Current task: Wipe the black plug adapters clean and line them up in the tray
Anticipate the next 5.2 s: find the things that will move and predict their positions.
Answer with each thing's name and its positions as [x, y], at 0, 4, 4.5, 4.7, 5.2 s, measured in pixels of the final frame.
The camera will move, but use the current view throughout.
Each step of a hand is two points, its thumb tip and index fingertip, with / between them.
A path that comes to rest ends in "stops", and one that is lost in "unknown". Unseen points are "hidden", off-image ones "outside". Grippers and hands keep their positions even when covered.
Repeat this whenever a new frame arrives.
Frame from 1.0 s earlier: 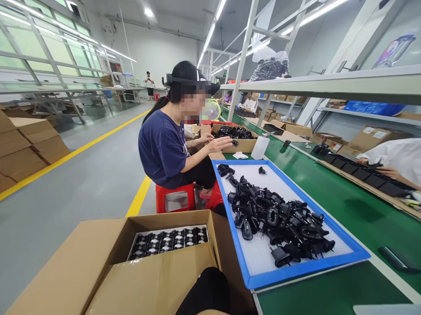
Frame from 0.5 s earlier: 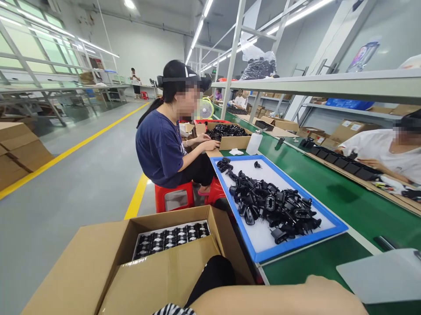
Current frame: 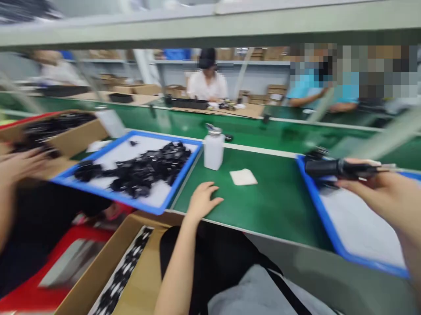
white wiping cloth: [243, 177] hidden hidden hidden [225, 119]
black adapter body: [322, 168] hidden [202, 188] stops
black adapter body: [355, 170] hidden [205, 196] stops

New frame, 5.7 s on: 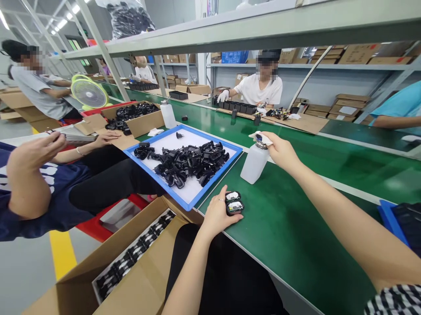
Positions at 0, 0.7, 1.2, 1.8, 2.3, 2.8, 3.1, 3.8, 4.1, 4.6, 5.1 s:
white wiping cloth: [262, 138] [263, 138] [267, 130] [264, 136] [277, 130] [264, 139] [265, 139] [270, 140] [291, 139] [237, 198] [243, 210]
left hand: [242, 216]/[227, 185] [242, 216]/[226, 184] [242, 215]/[225, 184] [243, 199]/[226, 172] [275, 146]/[262, 141] [273, 154]/[259, 138] [273, 154]/[258, 138] [264, 161]/[253, 150] [242, 185]/[231, 168] [242, 218]/[218, 183] [239, 216]/[219, 185]
right hand: [268, 141]/[256, 132] [270, 142]/[259, 132] [271, 133]/[263, 127] [269, 138]/[257, 130] [281, 129]/[272, 125] [270, 142]/[260, 131] [271, 143]/[262, 131] [275, 142]/[264, 135] [289, 143]/[286, 139] [248, 200]/[230, 190] [254, 213]/[236, 199]

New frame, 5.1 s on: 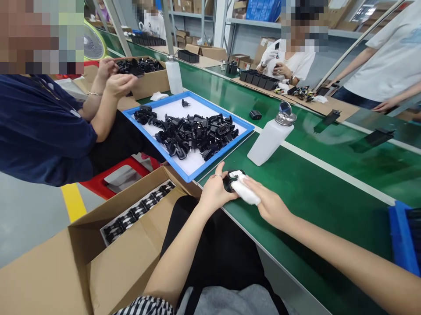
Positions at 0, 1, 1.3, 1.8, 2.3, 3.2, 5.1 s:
white wiping cloth: [245, 189] [268, 190] stops
black adapter body: [229, 178] [234, 176] [234, 176] [236, 175] [241, 174] [236, 170] hidden
black pronged plug cover: hidden [178, 153] [200, 151] [249, 156] [249, 153] [239, 164] [244, 163]
left hand: [240, 194]/[223, 161] [176, 147]/[179, 148] [197, 144]/[196, 140] [230, 176]/[231, 167] [240, 179]/[240, 167] [243, 171]/[239, 162] unknown
right hand: [257, 193]/[240, 177] [251, 165]/[246, 154] [221, 151]/[216, 145] [245, 150]/[248, 154] [248, 156]/[250, 151] [242, 165]/[237, 163] [241, 168]/[237, 166]

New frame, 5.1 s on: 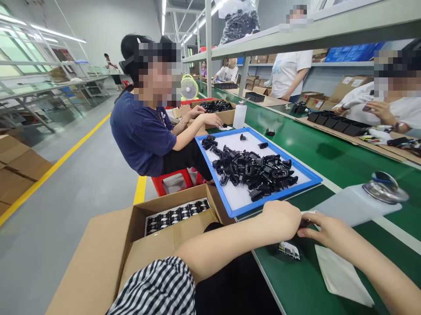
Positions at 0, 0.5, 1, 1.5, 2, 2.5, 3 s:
black adapter body: [287, 251] [287, 251] [287, 251] [288, 249] [278, 246] [283, 248] [286, 251]
black pronged plug cover: [303, 223] [283, 223] stops
black pronged plug cover: hidden [222, 179] [236, 184] [308, 241] [286, 246] [290, 246] [292, 248]
right hand: [297, 227]/[292, 222] [286, 228]/[283, 215] [300, 235]/[293, 215] [304, 243]/[303, 236] [297, 253]/[291, 245] [296, 254]/[285, 245] [297, 256]/[288, 245]

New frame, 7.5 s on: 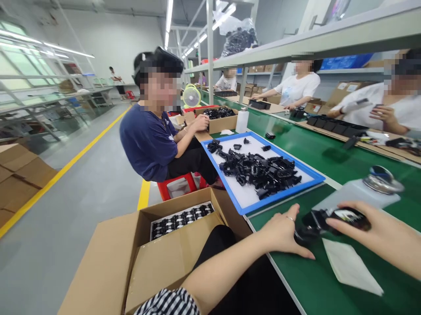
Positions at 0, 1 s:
black adapter body: [316, 222] [282, 219]
black adapter body: [306, 234] [282, 231]
black pronged plug cover: [318, 216] [283, 214]
black pronged plug cover: [308, 227] [283, 226]
left hand: [312, 259]/[295, 200] [292, 241]/[288, 212]

